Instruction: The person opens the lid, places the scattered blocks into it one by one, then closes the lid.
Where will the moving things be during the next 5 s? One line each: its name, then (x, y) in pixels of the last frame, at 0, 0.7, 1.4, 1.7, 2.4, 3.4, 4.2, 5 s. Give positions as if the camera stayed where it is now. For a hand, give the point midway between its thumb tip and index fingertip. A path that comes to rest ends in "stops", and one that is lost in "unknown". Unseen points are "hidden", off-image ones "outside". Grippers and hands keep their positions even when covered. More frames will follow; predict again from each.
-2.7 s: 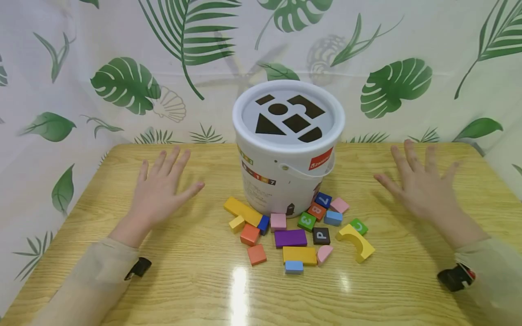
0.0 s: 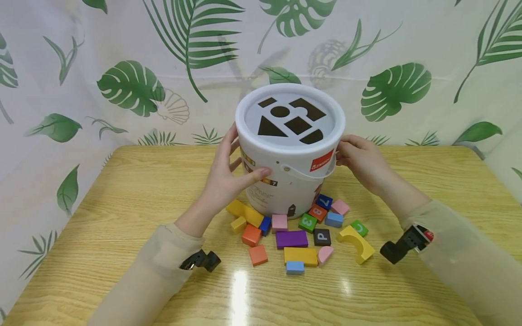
white toy bucket: (287, 166) (287, 166) (287, 166) (287, 166) (287, 166) (280, 160) (222, 154) (165, 162)
white shape-sorter lid: (290, 119) (290, 119) (290, 119) (290, 119) (290, 119) (281, 112) (215, 103) (153, 118)
left hand: (264, 144) (265, 143) (265, 143) (265, 144) (263, 144) (257, 139) (199, 135) (147, 145)
right hand: (334, 144) (338, 135) (350, 104) (339, 96) (311, 71) (285, 56) (211, 49) (146, 72)

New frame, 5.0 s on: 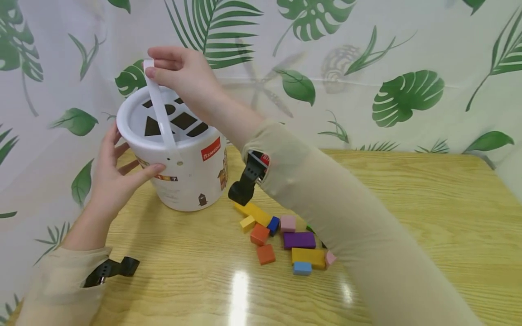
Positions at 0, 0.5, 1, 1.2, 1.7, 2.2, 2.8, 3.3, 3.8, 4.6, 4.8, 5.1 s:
right hand: (167, 71) (161, 77) (174, 82) (191, 84) (225, 101) (234, 129) (233, 141) (236, 123) (218, 97) (218, 104) (218, 102) (217, 100)

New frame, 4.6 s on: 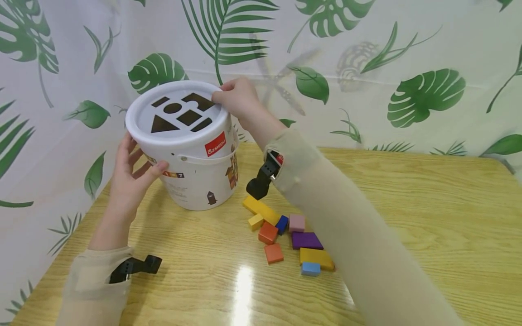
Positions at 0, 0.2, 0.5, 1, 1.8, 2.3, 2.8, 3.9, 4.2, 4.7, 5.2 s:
white shape-sorter lid: (178, 112) (177, 112) (177, 111) (175, 108) (196, 104) (254, 119) (312, 146) (405, 177) (422, 184) (437, 194) (440, 200)
right hand: (229, 102) (229, 100) (229, 97) (228, 93) (248, 87) (294, 98) (343, 124) (427, 162) (446, 171) (463, 181) (466, 188)

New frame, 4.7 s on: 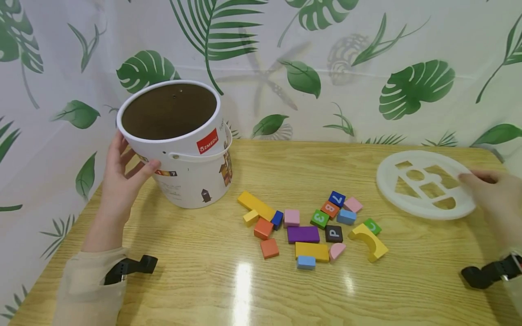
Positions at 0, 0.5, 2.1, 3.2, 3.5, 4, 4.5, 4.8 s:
right hand: (452, 171) (455, 178) (376, 156) (257, 193) (253, 203) (255, 211) (256, 214) (255, 208)

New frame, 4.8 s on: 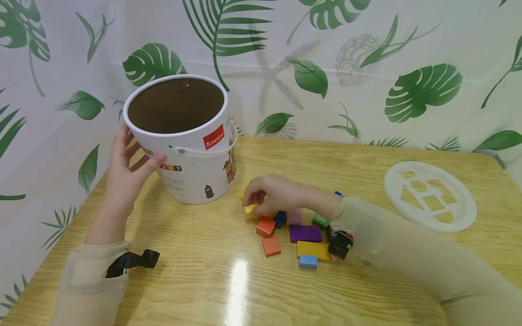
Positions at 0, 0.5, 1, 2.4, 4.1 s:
small yellow block: (251, 212) (245, 171) (224, 108) (190, 116) hidden
right hand: (258, 206) (252, 168) (236, 107) (201, 116) (260, 190)

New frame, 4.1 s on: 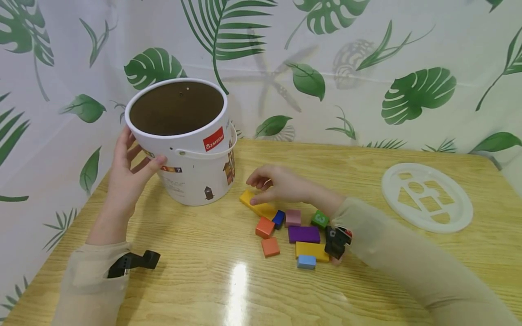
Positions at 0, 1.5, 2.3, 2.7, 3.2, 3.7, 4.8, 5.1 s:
long yellow block: (259, 206) (257, 203) (259, 166) (253, 135) (220, 109) (189, 100) (184, 110) (184, 117)
right hand: (259, 191) (260, 199) (262, 163) (255, 131) (227, 102) (199, 96) (200, 113) (200, 117)

